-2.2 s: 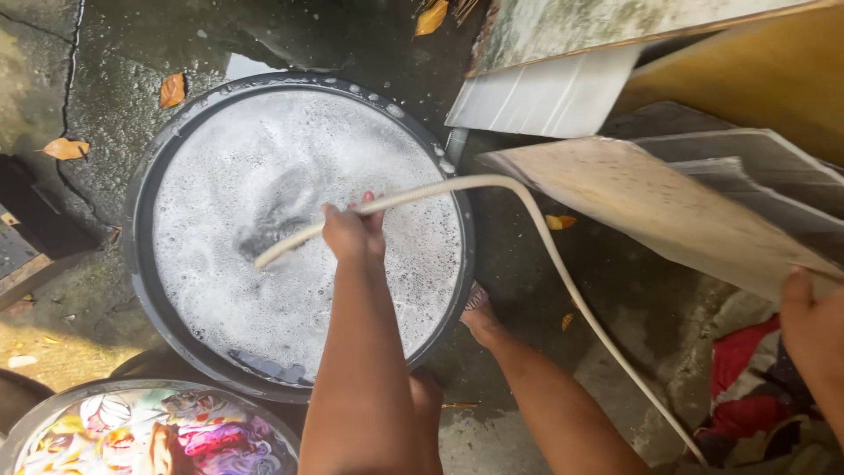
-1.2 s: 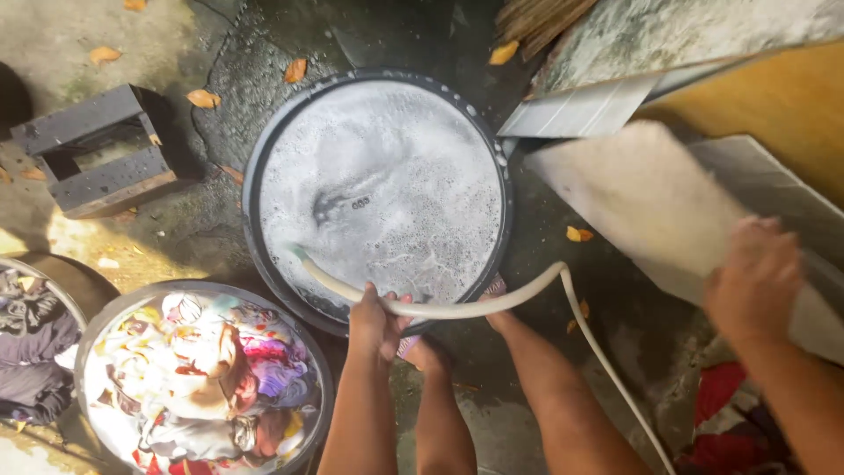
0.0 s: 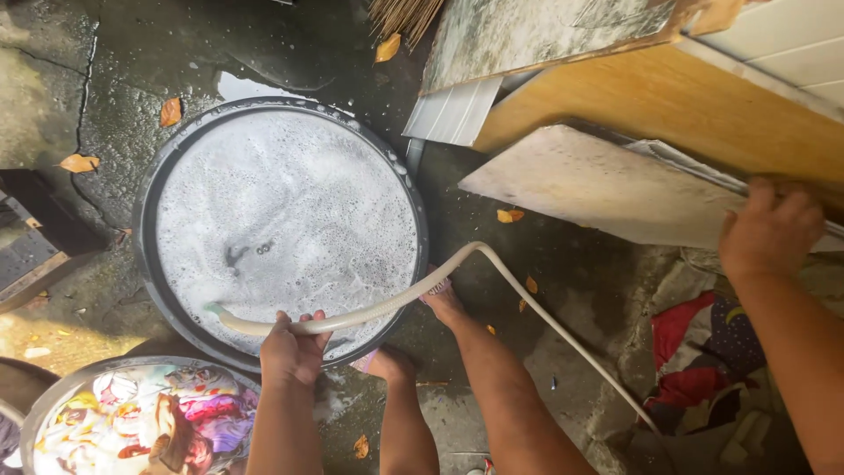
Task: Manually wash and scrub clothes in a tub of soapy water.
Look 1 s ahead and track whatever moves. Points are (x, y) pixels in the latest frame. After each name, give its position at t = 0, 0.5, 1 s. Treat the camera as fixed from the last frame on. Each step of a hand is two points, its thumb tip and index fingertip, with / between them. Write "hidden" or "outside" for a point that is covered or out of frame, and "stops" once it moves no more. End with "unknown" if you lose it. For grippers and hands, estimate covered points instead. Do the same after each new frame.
cream hose with green tip: (419, 288) (399, 322) (356, 367)
beige board with thin gray backing sheets: (626, 189) (594, 205) (594, 205)
left hand: (279, 316)/(292, 314) (273, 339)/(289, 337) (318, 350)/(332, 351)
right hand: (728, 218)/(753, 196) (684, 250)/(706, 222) (386, 400)/(357, 346)

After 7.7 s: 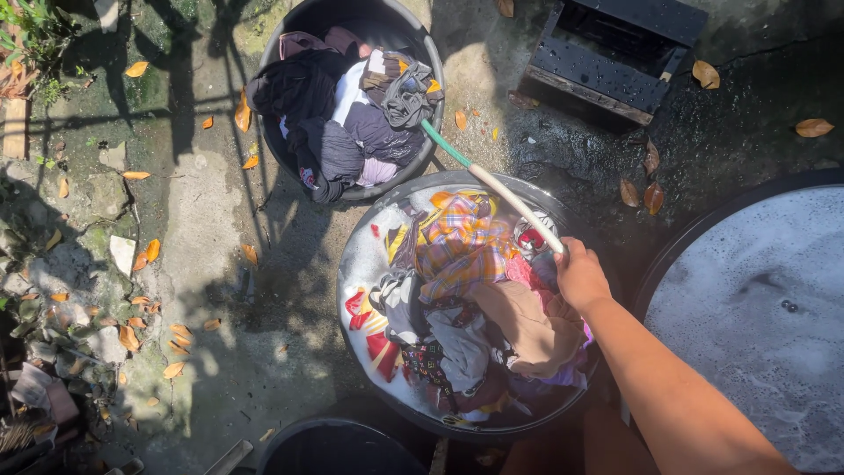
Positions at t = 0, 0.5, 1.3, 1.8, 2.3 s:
cream hose with green tip: (525, 212) (489, 239) (489, 239) hidden hidden
right hand: (560, 254)/(563, 241) (628, 388)/(641, 358) outside unknown

